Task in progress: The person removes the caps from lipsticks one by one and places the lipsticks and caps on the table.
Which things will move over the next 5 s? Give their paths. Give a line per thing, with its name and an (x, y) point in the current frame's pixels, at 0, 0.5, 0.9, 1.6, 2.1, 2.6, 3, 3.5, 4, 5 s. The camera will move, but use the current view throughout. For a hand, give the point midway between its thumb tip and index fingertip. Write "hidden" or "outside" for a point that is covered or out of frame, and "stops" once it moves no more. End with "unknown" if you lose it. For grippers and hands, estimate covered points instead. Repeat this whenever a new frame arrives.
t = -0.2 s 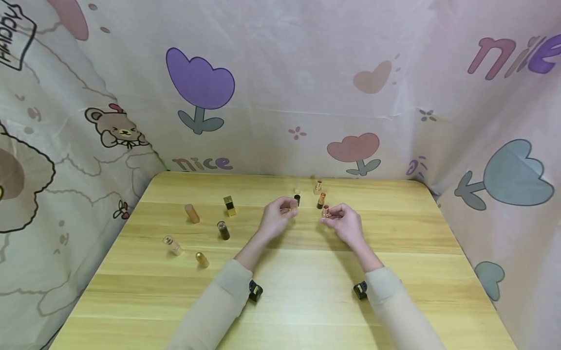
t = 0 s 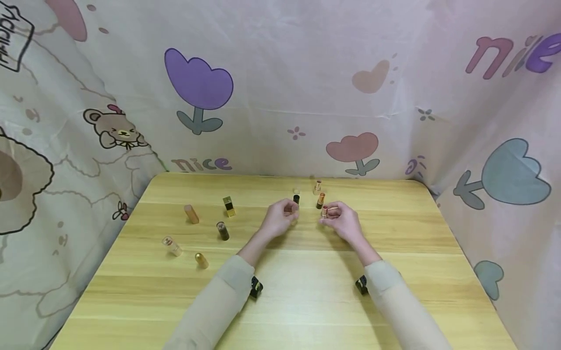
smoky dark lipstick cap: (221, 227) (221, 227) (221, 227) (221, 227) (221, 227) (221, 227) (221, 227) (220, 227) (235, 225) (247, 221)
black lipstick with red tip: (224, 236) (224, 236) (224, 236) (224, 236) (224, 236) (224, 236) (224, 236) (222, 233) (246, 226) (260, 223)
left hand: (292, 213) (292, 217) (291, 217) (286, 213) (262, 202) (221, 210) (213, 221) (217, 225) (225, 222) (238, 218)
right hand: (318, 217) (316, 220) (315, 221) (321, 212) (321, 200) (291, 210) (275, 216) (254, 218) (246, 222) (253, 226)

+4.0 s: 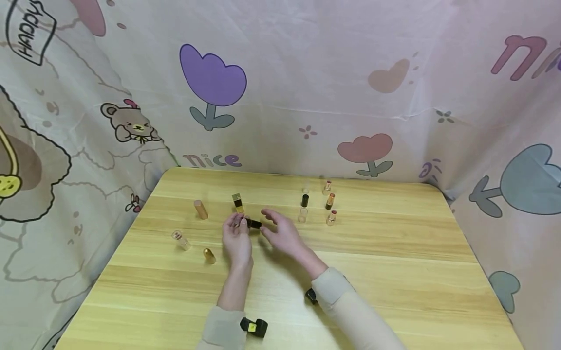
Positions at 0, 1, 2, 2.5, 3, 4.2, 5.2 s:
smoky dark lipstick cap: (244, 223) (256, 219) (242, 212) (253, 209) (280, 211) (303, 232) (302, 234)
black lipstick with red tip: (255, 225) (269, 222) (278, 219) (297, 209) (326, 214) (336, 235) (335, 235)
left hand: (234, 219) (247, 215) (233, 209) (243, 205) (278, 213) (301, 235) (299, 238)
right hand: (255, 220) (261, 224) (273, 222) (292, 213) (315, 219) (329, 239) (331, 237)

